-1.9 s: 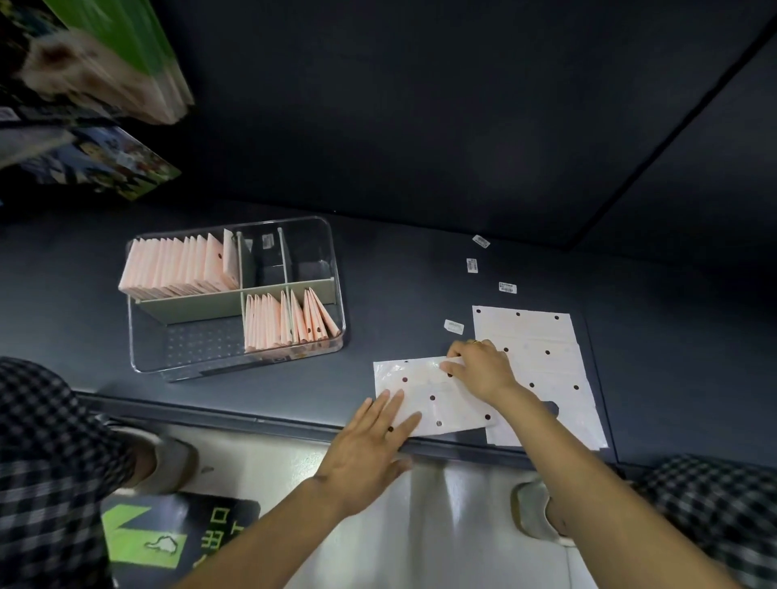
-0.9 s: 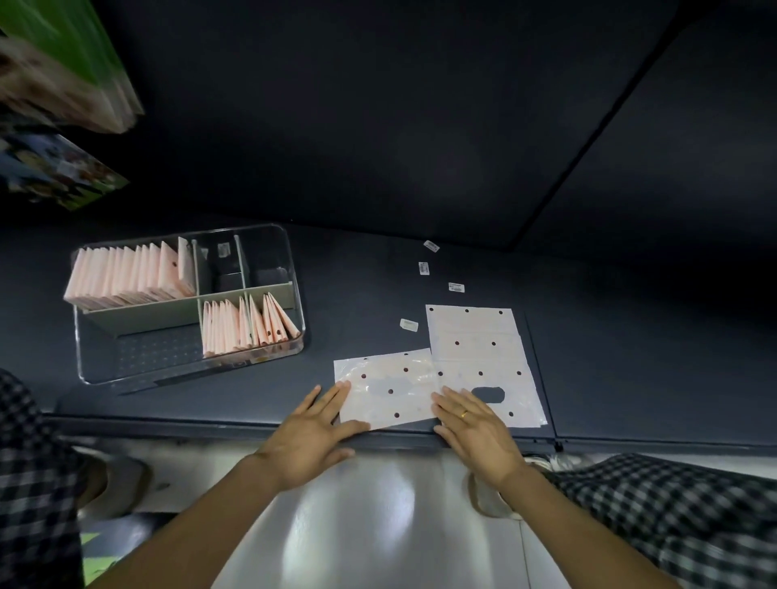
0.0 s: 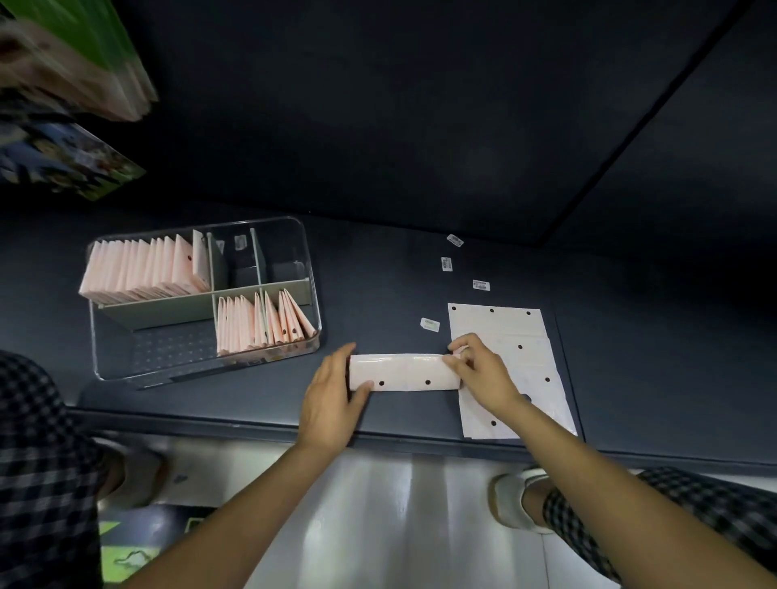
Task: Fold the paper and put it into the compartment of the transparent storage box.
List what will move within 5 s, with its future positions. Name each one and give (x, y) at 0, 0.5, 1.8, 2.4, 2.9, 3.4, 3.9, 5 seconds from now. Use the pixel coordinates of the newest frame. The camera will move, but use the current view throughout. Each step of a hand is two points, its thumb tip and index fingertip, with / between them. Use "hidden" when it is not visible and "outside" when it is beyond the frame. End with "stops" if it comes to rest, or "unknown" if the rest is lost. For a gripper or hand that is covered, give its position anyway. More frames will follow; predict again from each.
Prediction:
pale pink dotted bag: (404, 372) (402, 374) (394, 378) (398, 373) (396, 373) (394, 379) (389, 395) (343, 333)
left hand: (368, 381)/(354, 346) (402, 424)/(406, 376) (379, 407)/(388, 395) (389, 400)/(387, 372) (417, 444)/(412, 385) (403, 444)/(409, 392) (349, 425)/(363, 390) (297, 343)/(289, 325)
right hand: (447, 356)/(450, 355) (441, 354)/(443, 356) (388, 417)/(385, 408) (406, 379)/(414, 386) (396, 359)/(389, 359) (392, 354)/(379, 347) (397, 389)/(403, 383) (351, 336)/(360, 333)

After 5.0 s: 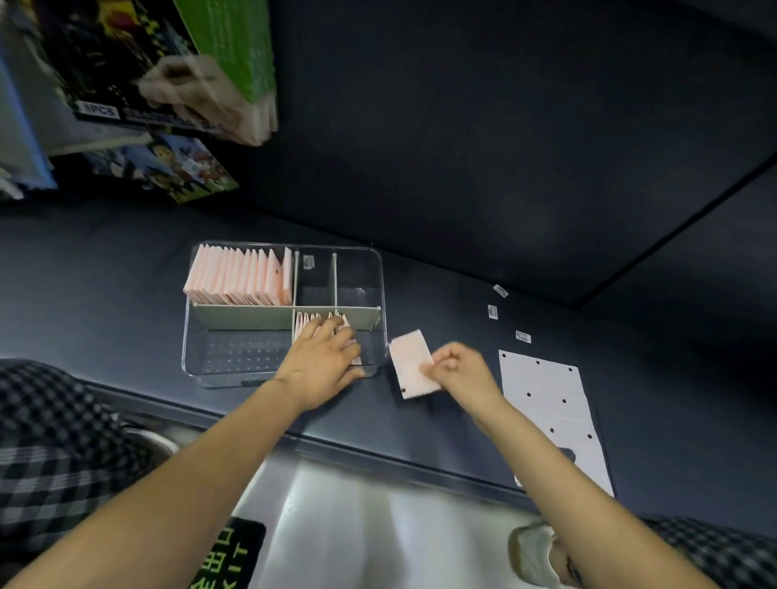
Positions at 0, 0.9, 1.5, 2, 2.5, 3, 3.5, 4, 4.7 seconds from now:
pale pink dotted bag: (414, 364) (360, 338) hidden hidden hidden hidden hidden hidden hidden
pale pink dotted bag: (552, 418) (552, 418) (552, 418) (550, 421) (492, 412) (472, 414) (465, 414) stops
left hand: (366, 367)/(355, 348) (357, 356)/(353, 336) (393, 389)/(389, 350) (434, 468)/(434, 432) (462, 446)/(460, 441) (433, 401)/(429, 380) (448, 465)/(451, 421) (447, 468)/(450, 424) (438, 452)/(444, 417)
right hand: (420, 369)/(432, 367) (359, 327)/(368, 345) (505, 459)/(522, 443) (519, 454)/(517, 467) (457, 436)/(462, 443) (493, 398)/(505, 406) (481, 398)/(494, 401) (452, 460)/(450, 429) (516, 479)/(506, 461)

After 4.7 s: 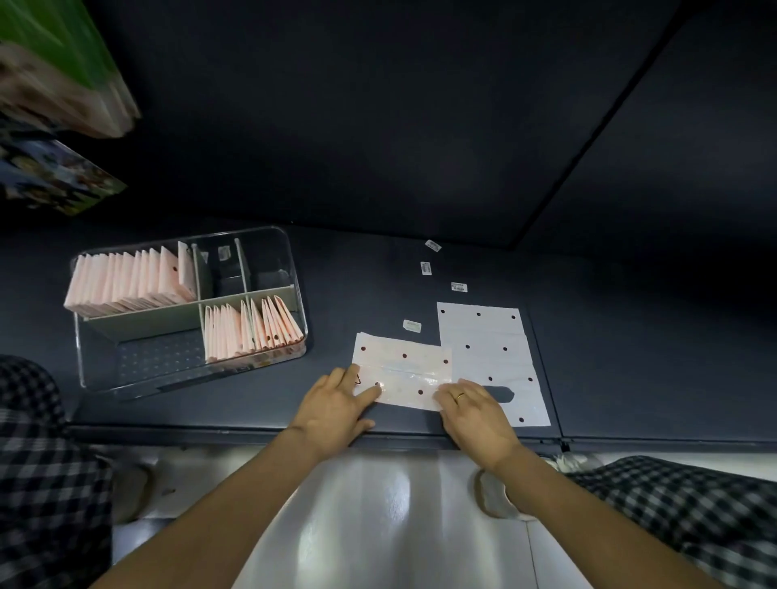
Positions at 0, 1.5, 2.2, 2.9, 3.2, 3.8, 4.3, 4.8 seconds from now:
pale pink dotted bag: (402, 372) (403, 352) (399, 351) (392, 361) (392, 378) (394, 367) (391, 377) (388, 377)
left hand: (376, 416)/(380, 381) (403, 386)/(403, 343) (403, 389)/(412, 349) (380, 405)/(382, 384) (373, 397)/(381, 388) (403, 415)/(396, 367) (414, 437)/(406, 380) (399, 447)/(404, 392)
right hand: (460, 425)/(447, 411) (438, 336)/(443, 351) (425, 366)/(431, 336) (404, 402)/(401, 396) (402, 405)/(398, 387) (401, 373)/(417, 384) (384, 349)/(376, 351) (390, 354)/(377, 348)

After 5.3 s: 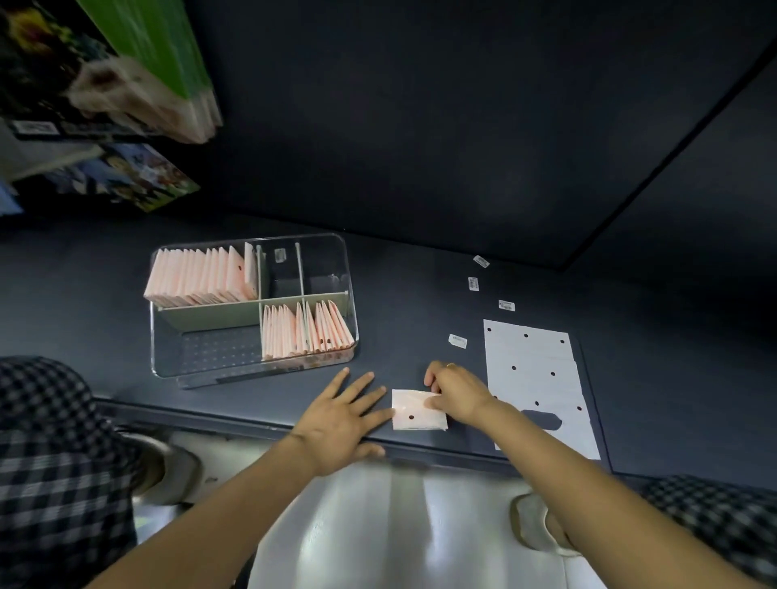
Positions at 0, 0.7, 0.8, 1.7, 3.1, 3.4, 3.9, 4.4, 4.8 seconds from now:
pale pink dotted bag: (419, 409) (377, 314) (361, 307) (333, 327) hidden hidden hidden hidden hidden
pale pink dotted bag: (538, 386) (538, 386) (538, 386) (538, 386) (464, 407) (459, 408) (457, 408) (454, 405) (453, 402)
left hand: (386, 444)/(398, 401) (359, 359)/(347, 325) (354, 360)/(340, 335) (342, 355)/(339, 309) (426, 392)/(415, 403) (417, 384)/(414, 356) (436, 422)/(437, 389) (435, 469)/(450, 418) (434, 469)/(457, 419)
right hand: (429, 398)/(428, 384) (387, 321)/(397, 323) (371, 313)/(378, 316) (346, 336)/(340, 336) (496, 407)/(494, 400) (491, 391)/(492, 393) (490, 386)/(487, 382) (488, 382)/(488, 369) (459, 462)/(470, 418)

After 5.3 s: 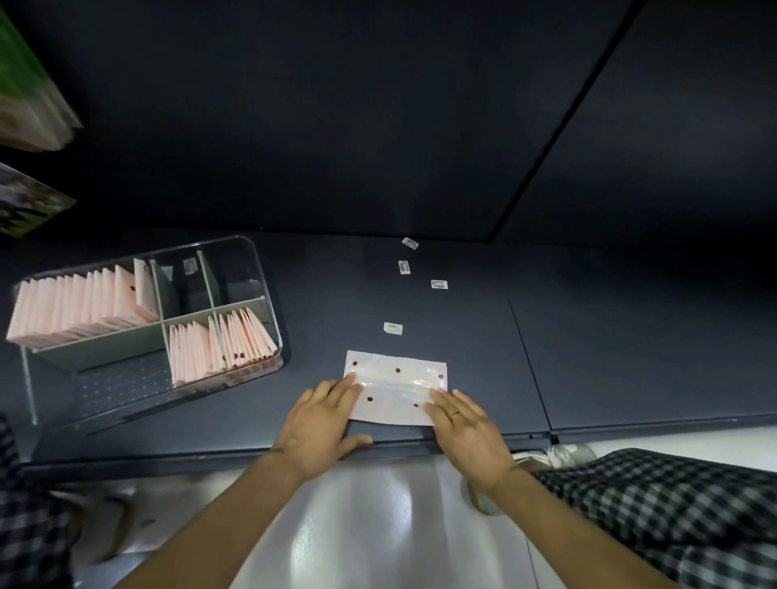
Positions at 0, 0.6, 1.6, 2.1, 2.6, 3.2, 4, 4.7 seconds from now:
pale pink dotted bag: (396, 389) (398, 372) (396, 371) (396, 374) (380, 386) (382, 385) (380, 384) (372, 395)
left hand: (375, 432)/(364, 379) (352, 365)/(340, 379) (398, 420)/(400, 375) (398, 421)/(405, 373) (375, 429)/(377, 412) (366, 397)/(362, 397) (409, 447)/(397, 388) (371, 463)/(374, 400)
right hand: (453, 444)/(432, 412) (435, 365)/(448, 380) (390, 365)/(386, 347) (437, 415)/(433, 382) (388, 422)/(390, 426) (392, 388)/(413, 403) (397, 351)/(399, 366) (376, 379)/(363, 373)

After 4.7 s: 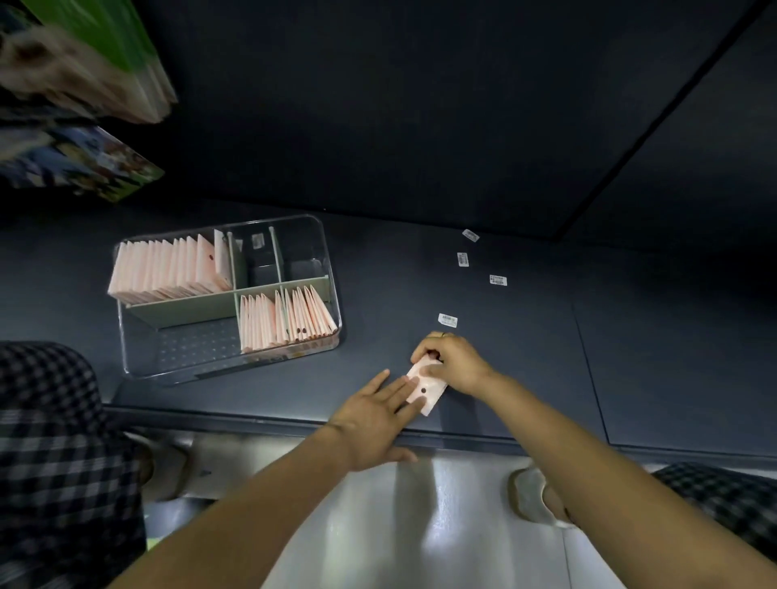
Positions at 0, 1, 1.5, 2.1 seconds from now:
pale pink dotted bag: (425, 384) (355, 300) (325, 300) (319, 309)
left hand: (418, 450)/(425, 389) (335, 354)/(333, 324) (323, 346)/(315, 321) (314, 344)/(309, 296)
right hand: (428, 369)/(415, 361) (363, 303)/(373, 302) (333, 299)/(332, 299) (320, 299)/(336, 305)

